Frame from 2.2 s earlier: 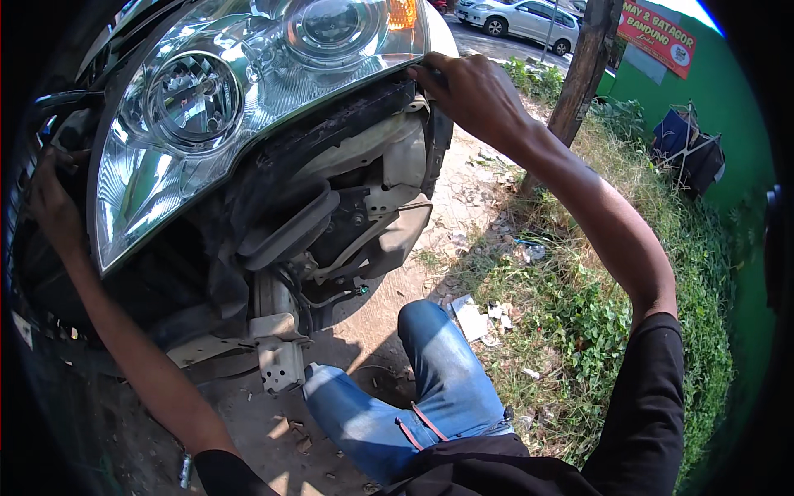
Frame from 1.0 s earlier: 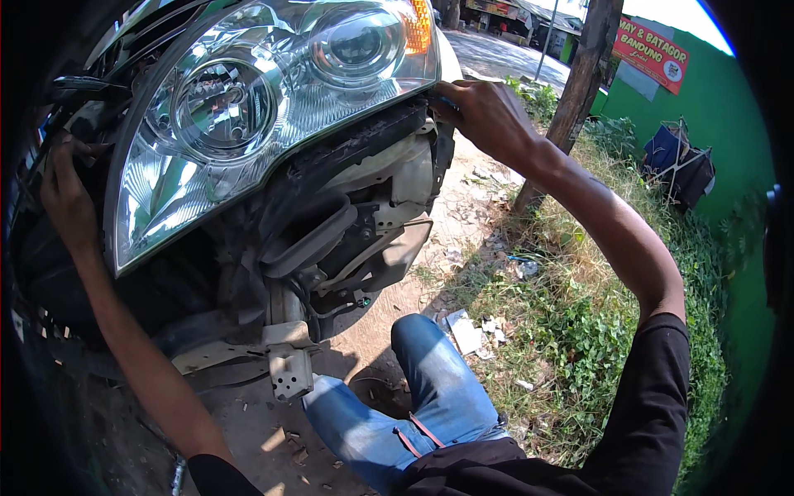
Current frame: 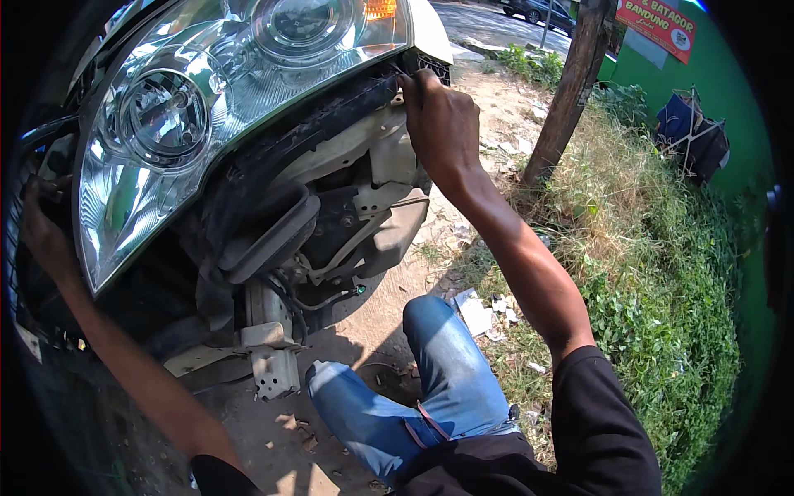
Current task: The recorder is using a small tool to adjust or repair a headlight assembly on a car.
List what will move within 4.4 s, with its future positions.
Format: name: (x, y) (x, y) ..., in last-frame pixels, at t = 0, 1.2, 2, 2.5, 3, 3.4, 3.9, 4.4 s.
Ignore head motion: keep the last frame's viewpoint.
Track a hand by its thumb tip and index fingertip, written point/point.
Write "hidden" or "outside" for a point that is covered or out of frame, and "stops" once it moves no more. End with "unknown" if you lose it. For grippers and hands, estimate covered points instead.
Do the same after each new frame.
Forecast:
small blue-handled screwdriver: (404, 77) (504, 242) (492, 321) (489, 321) (493, 200) (425, 96) (403, 77) (384, 74)
right hand: (402, 81)/(418, 95) (498, 248)/(496, 238) (484, 315)/(484, 327) (481, 318)/(482, 327) (479, 206)/(473, 188) (422, 103)/(428, 94) (392, 77)/(422, 92) (377, 90)/(407, 95)

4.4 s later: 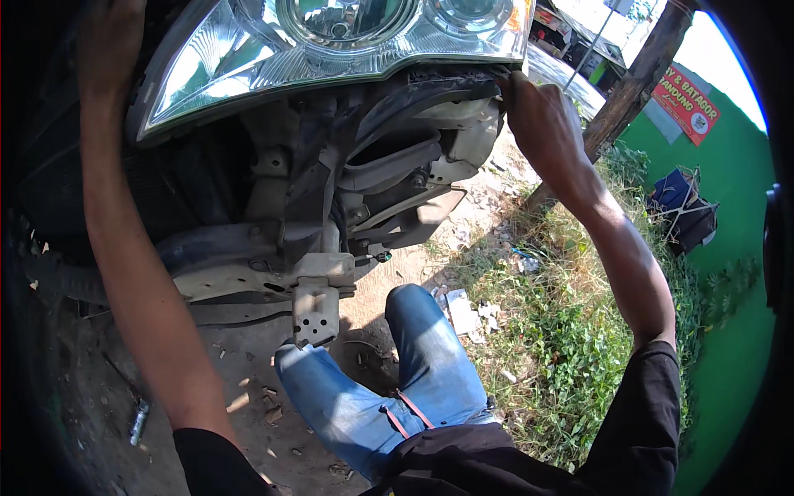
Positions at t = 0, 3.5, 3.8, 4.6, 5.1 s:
small blue-handled screwdriver: (506, 74) (503, 83) (496, 83) (530, 84) (506, 74)
right hand: (499, 84)/(513, 98) (497, 85)/(515, 113) (490, 84)/(500, 110) (516, 80)/(521, 84) (501, 80)/(512, 89)

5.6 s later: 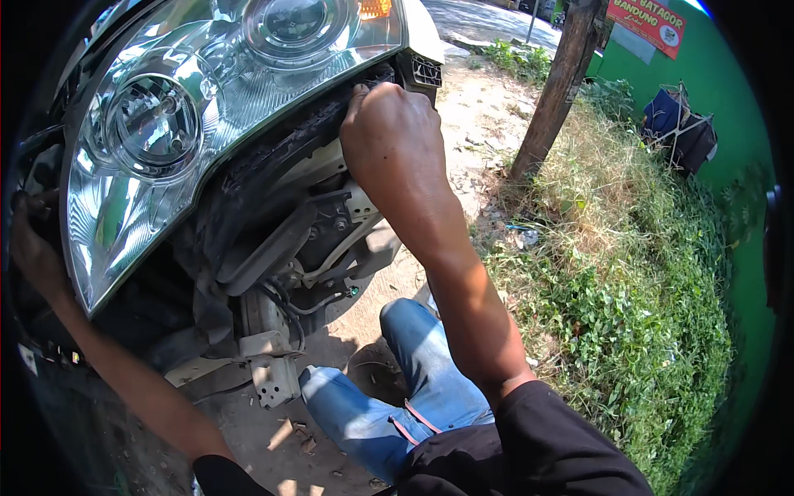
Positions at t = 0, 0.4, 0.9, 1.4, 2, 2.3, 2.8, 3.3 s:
small blue-handled screwdriver: (362, 87) (363, 94) (378, 93) (425, 87) (402, 74) (390, 80) (383, 90) (378, 101)
right hand: (364, 114)/(365, 127) (361, 93)/(338, 117) (374, 109)/(341, 124) (406, 85)/(415, 90) (392, 80)/(415, 82) (376, 85)/(402, 92) (377, 93)/(394, 112) (373, 107)/(379, 129)

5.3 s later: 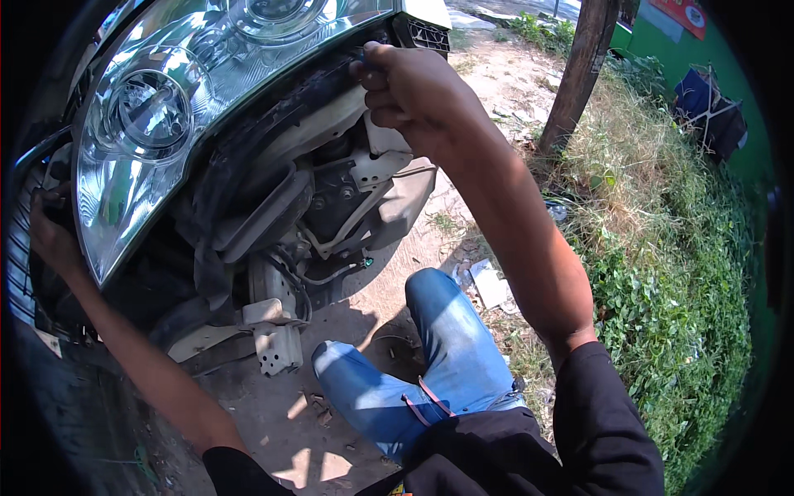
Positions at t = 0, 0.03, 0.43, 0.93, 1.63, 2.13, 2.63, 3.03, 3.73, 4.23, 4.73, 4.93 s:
small blue-handled screwdriver: (365, 56) (366, 52) (359, 60) (416, 96) (305, 103) (330, 111) (314, 101) (297, 114) (278, 138) (259, 133) (256, 122) (261, 145)
left hand: (38, 200)/(52, 192) (39, 199)/(53, 190) (40, 196)/(53, 188) (38, 194)/(57, 189) (43, 190)/(60, 178) (43, 190)/(62, 181) (42, 187)/(61, 180) (43, 190)/(62, 182) (44, 184)/(63, 175) stops
right hand: (376, 43)/(361, 72) (380, 41)/(363, 66) (356, 51)/(347, 71) (413, 109)/(428, 112) (286, 112)/(325, 110) (303, 125)/(328, 122) (298, 117)/(322, 104) (287, 127)/(320, 120) (269, 146)/(311, 142) (268, 146)/(300, 143) (287, 136)/(308, 134) (273, 157)/(301, 150)

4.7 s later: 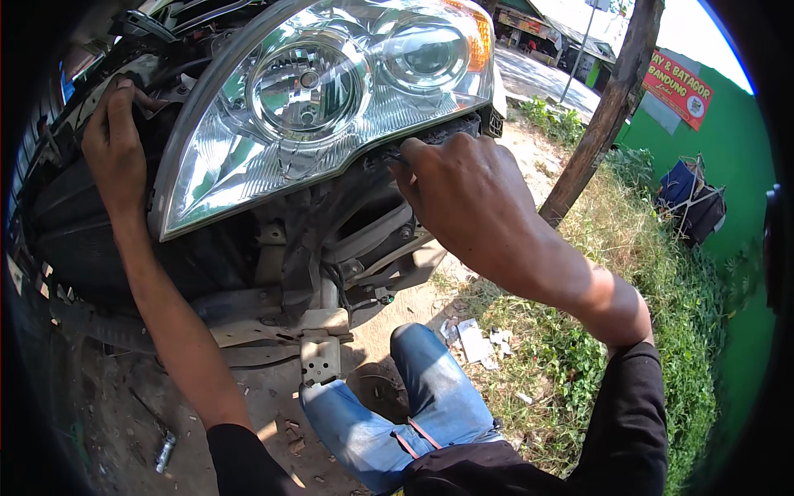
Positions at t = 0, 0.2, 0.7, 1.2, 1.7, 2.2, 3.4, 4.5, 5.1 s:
small blue-handled screwdriver: (401, 159) (405, 179) (400, 169) (402, 169) (398, 168) (393, 162) (396, 173) (348, 195) (411, 170)
right hand: (427, 180)/(439, 184) (417, 192)/(435, 194) (428, 198)/(430, 197) (401, 179)/(429, 188) (399, 180)/(429, 185) (407, 184)/(430, 191) (402, 174)/(406, 205) (370, 179)/(346, 190) (428, 164)/(420, 187)

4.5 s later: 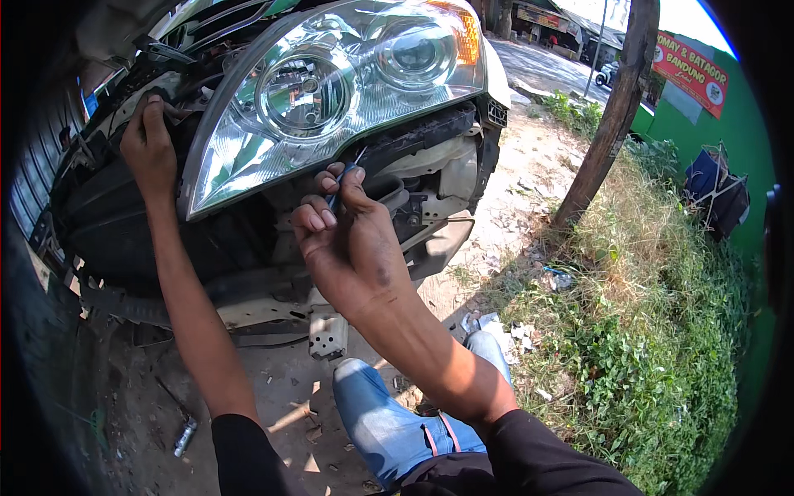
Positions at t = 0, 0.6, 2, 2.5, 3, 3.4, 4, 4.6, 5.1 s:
small blue-handled screwdriver: (344, 177) (402, 154) (399, 173) (393, 164) (393, 161) (408, 165) (569, 350) (461, 207) (442, 139)
left hand: (152, 100)/(166, 104) (154, 95)/(170, 96) (154, 94)/(169, 97) (153, 96)/(168, 103) (157, 95)/(168, 100) (164, 95)/(170, 101) (155, 95)/(171, 102) (162, 93)/(174, 96) (165, 88)/(174, 94)
right hand: (363, 163)/(341, 173) (418, 148)/(410, 168) (390, 163)/(405, 133) (387, 164)/(391, 140) (394, 165)/(397, 143) (412, 170)/(412, 149) (565, 349)/(569, 332) (439, 205)/(447, 188) (406, 132)/(411, 129)

